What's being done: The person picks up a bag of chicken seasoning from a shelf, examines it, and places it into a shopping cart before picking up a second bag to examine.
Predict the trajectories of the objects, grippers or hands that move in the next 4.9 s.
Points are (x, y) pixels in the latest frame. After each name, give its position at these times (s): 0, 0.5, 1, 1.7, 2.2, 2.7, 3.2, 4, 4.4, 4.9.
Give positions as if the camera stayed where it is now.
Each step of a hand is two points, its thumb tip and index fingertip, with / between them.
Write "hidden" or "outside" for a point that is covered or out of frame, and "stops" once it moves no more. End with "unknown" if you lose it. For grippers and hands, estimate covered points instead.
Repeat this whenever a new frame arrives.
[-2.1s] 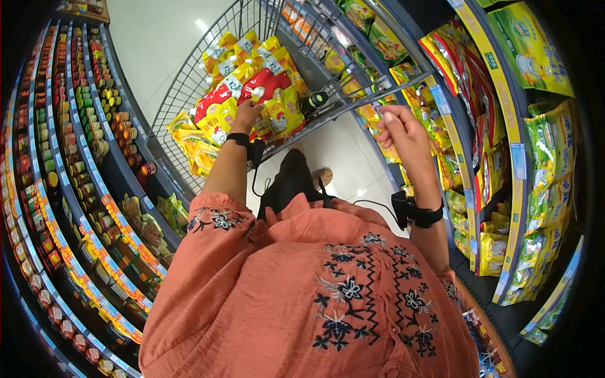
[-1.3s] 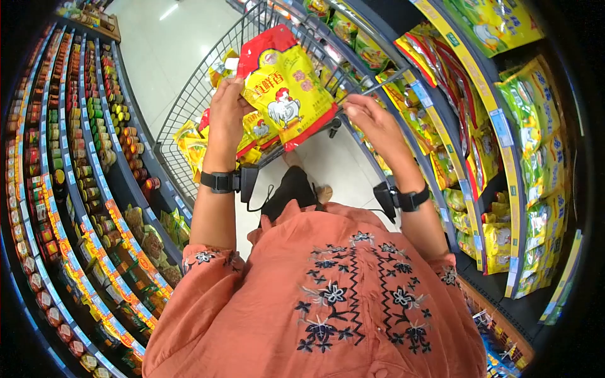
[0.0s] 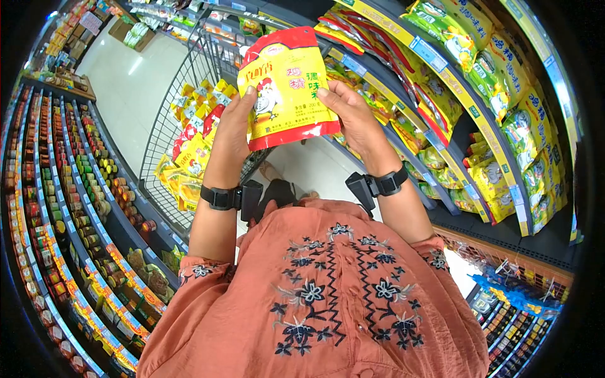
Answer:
red and yellow chicken seasoning pouch: (286, 89) (281, 84) (255, 85) (233, 84) (237, 83) (297, 82) (361, 89) (432, 100) (438, 102) (438, 102)
left hand: (254, 89)/(265, 87) (247, 86)/(258, 85) (236, 90)/(271, 85) (238, 96)/(271, 86) (242, 96)/(276, 93) (274, 85)/(281, 84) (334, 94)/(318, 73) (265, 116)/(264, 113) (200, 117)/(204, 119) (202, 136)/(202, 139)
right hand: (322, 89)/(314, 88) (316, 84)/(309, 84) (291, 101)/(276, 95) (298, 104)/(280, 105) (301, 100)/(285, 104) (326, 105)/(308, 104) (392, 124)/(382, 110) (453, 113)/(446, 111) (442, 133)/(433, 129) (341, 88)/(334, 91)

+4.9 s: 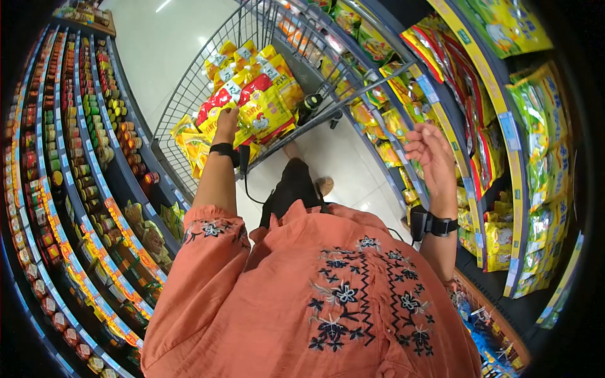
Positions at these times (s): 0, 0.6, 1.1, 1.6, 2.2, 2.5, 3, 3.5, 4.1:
red and yellow chicken seasoning pouch: (264, 107) (263, 103) (263, 92) (258, 96) (326, 130) (394, 152) (415, 157) (421, 152) (349, 144)
left hand: (237, 107)/(235, 109) (248, 107)/(240, 110) (257, 94)/(253, 91) (216, 84)/(217, 86) (232, 83)/(238, 78) (298, 74)/(302, 75) (353, 97)/(369, 95) (380, 124)/(378, 120) (347, 104)/(401, 112)
right hand: (427, 131)/(417, 127) (357, 92)/(348, 94) (358, 99)/(348, 102) outside/(430, 373) (433, 153)/(419, 137) (435, 147)/(410, 130) (439, 154)/(419, 133) (433, 151)/(417, 131) (344, 268)/(340, 236)

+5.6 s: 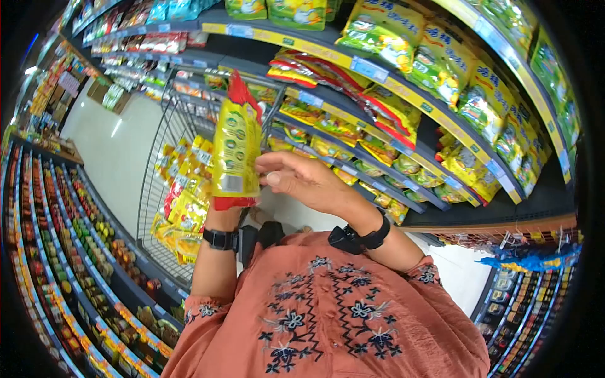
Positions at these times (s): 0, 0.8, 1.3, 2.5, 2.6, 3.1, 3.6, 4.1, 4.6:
red and yellow chicken seasoning pouch: (237, 142) (352, 118) (375, 98) (397, 105) stops
red and yellow chicken seasoning pouch: (186, 206) (186, 206) (186, 206) (184, 208) (186, 210) (180, 197) (176, 177) (231, 166) (228, 149)
left hand: (229, 144)/(253, 137) (274, 143)/(267, 135) (213, 173)/(216, 171) (173, 214)/(174, 217) (173, 215)/(174, 219) (174, 205)/(174, 206) (175, 172)/(179, 170) (223, 161)/(233, 162) (227, 154)/(231, 151)
right hand: (272, 177)/(260, 163) (376, 136)/(372, 126) (392, 99)/(392, 91) (267, 133)/(265, 136) (265, 134)/(263, 137) (257, 142)/(255, 145) (235, 155)/(237, 150) (273, 152)/(270, 148) (257, 146)/(256, 140)

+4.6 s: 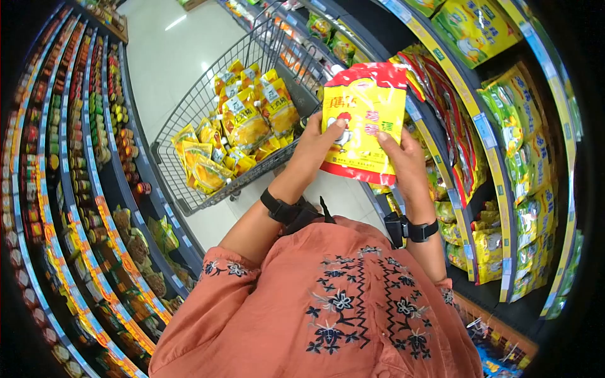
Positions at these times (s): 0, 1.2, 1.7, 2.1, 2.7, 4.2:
red and yellow chicken seasoning pouch: (364, 123) (492, 236) (394, 198) (276, 163) (235, 187) (327, 185)
left hand: (342, 119)/(335, 115) (359, 98)/(411, 121) (365, 136)/(400, 145) (315, 131)/(337, 144) (274, 157)/(278, 142) (232, 158)/(234, 154)
right hand: (381, 134)/(376, 125) (362, 232)/(359, 212) (409, 202)/(398, 187) (371, 167)/(353, 159) (308, 181)/(311, 170) (351, 204)/(355, 195)

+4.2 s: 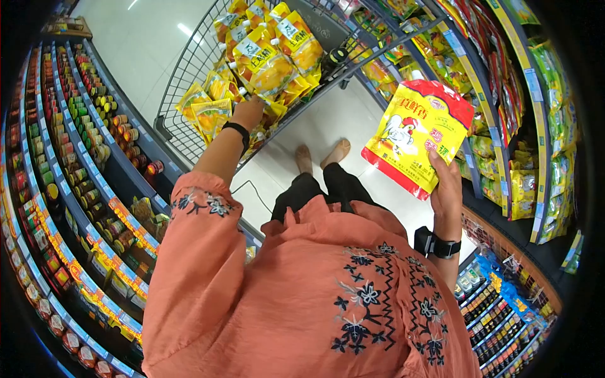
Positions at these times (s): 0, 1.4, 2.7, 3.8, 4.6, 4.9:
red and yellow chicken seasoning pouch: (419, 137) (427, 154) (434, 142) (442, 156) (436, 159) (435, 159)
grey wire shopping cart: (269, 71) (269, 71) (274, 56) (246, 39) (237, 40) (236, 37)
left hand: (258, 108)/(258, 103) (253, 111)/(254, 99) (276, 132)/(272, 126) (251, 108)/(242, 107) (237, 104)/(229, 102) (236, 104)/(228, 102)
right hand: (433, 153)/(431, 141) (440, 170)/(436, 158) (444, 165)/(439, 151) (453, 173)/(450, 159) (447, 178)/(447, 164) (446, 177)/(444, 164)

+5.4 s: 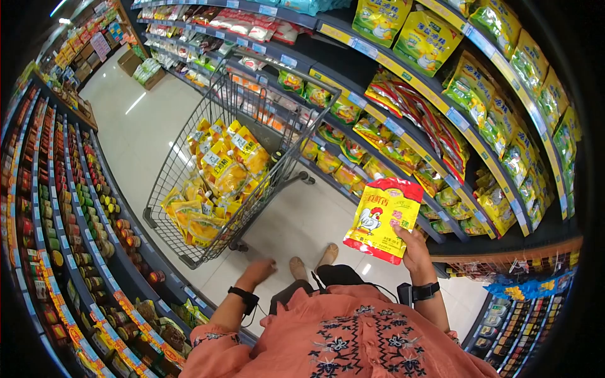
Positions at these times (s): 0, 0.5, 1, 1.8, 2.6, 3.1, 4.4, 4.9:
red and yellow chicken seasoning pouch: (384, 219) (372, 227) (367, 230) (355, 231) (347, 235) (339, 232) (338, 242) (337, 241)
left hand: (275, 269)/(273, 263) (288, 299)/(289, 296) (292, 302)/(291, 303) (314, 304)/(316, 305) (334, 241)/(340, 238) (327, 234)/(333, 233) (330, 242)/(334, 246) (329, 242)/(333, 246)
right hand: (396, 228)/(394, 221) (386, 232)/(384, 224) (380, 233)/(377, 226) (370, 234)/(367, 226) (362, 242)/(355, 241) (359, 296)/(359, 295) (336, 298)/(328, 290) (337, 295)/(334, 294)

